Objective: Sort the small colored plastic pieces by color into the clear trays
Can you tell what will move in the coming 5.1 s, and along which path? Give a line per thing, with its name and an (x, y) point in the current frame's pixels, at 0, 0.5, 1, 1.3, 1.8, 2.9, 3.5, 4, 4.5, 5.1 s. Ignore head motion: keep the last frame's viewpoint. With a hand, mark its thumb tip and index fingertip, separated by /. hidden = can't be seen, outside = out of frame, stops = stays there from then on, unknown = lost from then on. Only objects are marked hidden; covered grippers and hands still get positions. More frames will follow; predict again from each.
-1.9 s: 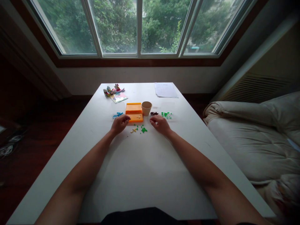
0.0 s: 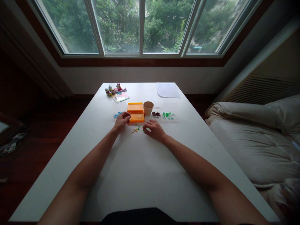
small green plastic piece: (143, 128) (150, 122) (170, 111) hidden hidden hidden hidden hidden hidden hidden
small green plastic piece: hidden hidden hidden hidden hidden (149, 123) (167, 113) hidden hidden hidden
small yellow plastic piece: hidden hidden hidden hidden hidden hidden hidden (136, 125) (132, 119) (135, 120)
left hand: (131, 116)/(130, 116) (130, 118)/(131, 117) (134, 124)/(135, 125) (134, 125)/(135, 125) (137, 128)/(137, 128) (134, 130)/(136, 129) (135, 130)/(136, 130) (134, 126)/(135, 126) (131, 122)/(132, 121) (132, 123)/(134, 123)
right hand: (144, 130)/(144, 130) (151, 122)/(150, 123) (172, 111)/(171, 112) (169, 112)/(167, 112) (146, 128)/(144, 128) (151, 124)/(149, 124) (168, 114)/(167, 113) (169, 113)/(167, 112) (160, 116)/(158, 116) (159, 118)/(156, 117)

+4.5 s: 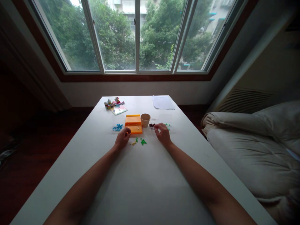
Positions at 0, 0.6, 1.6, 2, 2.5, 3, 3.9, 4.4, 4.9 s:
small green plastic piece: hidden hidden hidden (144, 143) (145, 143) (149, 134) (167, 122) (167, 121) hidden
small yellow plastic piece: hidden hidden hidden hidden hidden (132, 141) (129, 136) (128, 135) (127, 132)
left hand: (129, 135)/(130, 134) (130, 136)/(132, 136) (129, 133)/(131, 126) (132, 137)/(135, 137) (133, 145)/(135, 139) (132, 144)/(133, 143) (128, 139)/(129, 140) (127, 138)/(127, 140) (128, 133)/(127, 133)
right hand: (156, 129)/(154, 128) (155, 130)/(153, 130) (151, 132)/(149, 132) (146, 139)/(145, 139) (145, 144)/(146, 143) (151, 135)/(150, 134) (169, 123)/(168, 121) (169, 123)/(168, 121) (167, 124)/(165, 122)

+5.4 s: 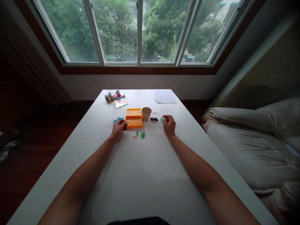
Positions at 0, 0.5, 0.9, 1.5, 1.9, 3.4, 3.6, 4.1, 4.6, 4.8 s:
small green plastic piece: hidden hidden hidden (144, 133) (150, 127) hidden hidden hidden hidden hidden
small yellow plastic piece: hidden hidden hidden hidden hidden (134, 139) (134, 139) (135, 137) (135, 134) (136, 131)
left hand: (127, 122)/(126, 122) (127, 123)/(128, 122) (133, 132)/(135, 132) (133, 137)/(135, 136) (134, 137)/(135, 136) (130, 127)/(132, 122) (131, 127)/(133, 121) (135, 138)/(135, 137) (136, 135)/(136, 135) (136, 132)/(136, 132)
right hand: (166, 118)/(163, 117) (163, 119)/(161, 118) (149, 129)/(147, 129) (145, 135)/(144, 134) (151, 126)/(151, 126) (162, 120)/(160, 119) (161, 120)/(159, 119) (153, 125)/(151, 125) (144, 134)/(143, 133) (145, 134)/(143, 134)

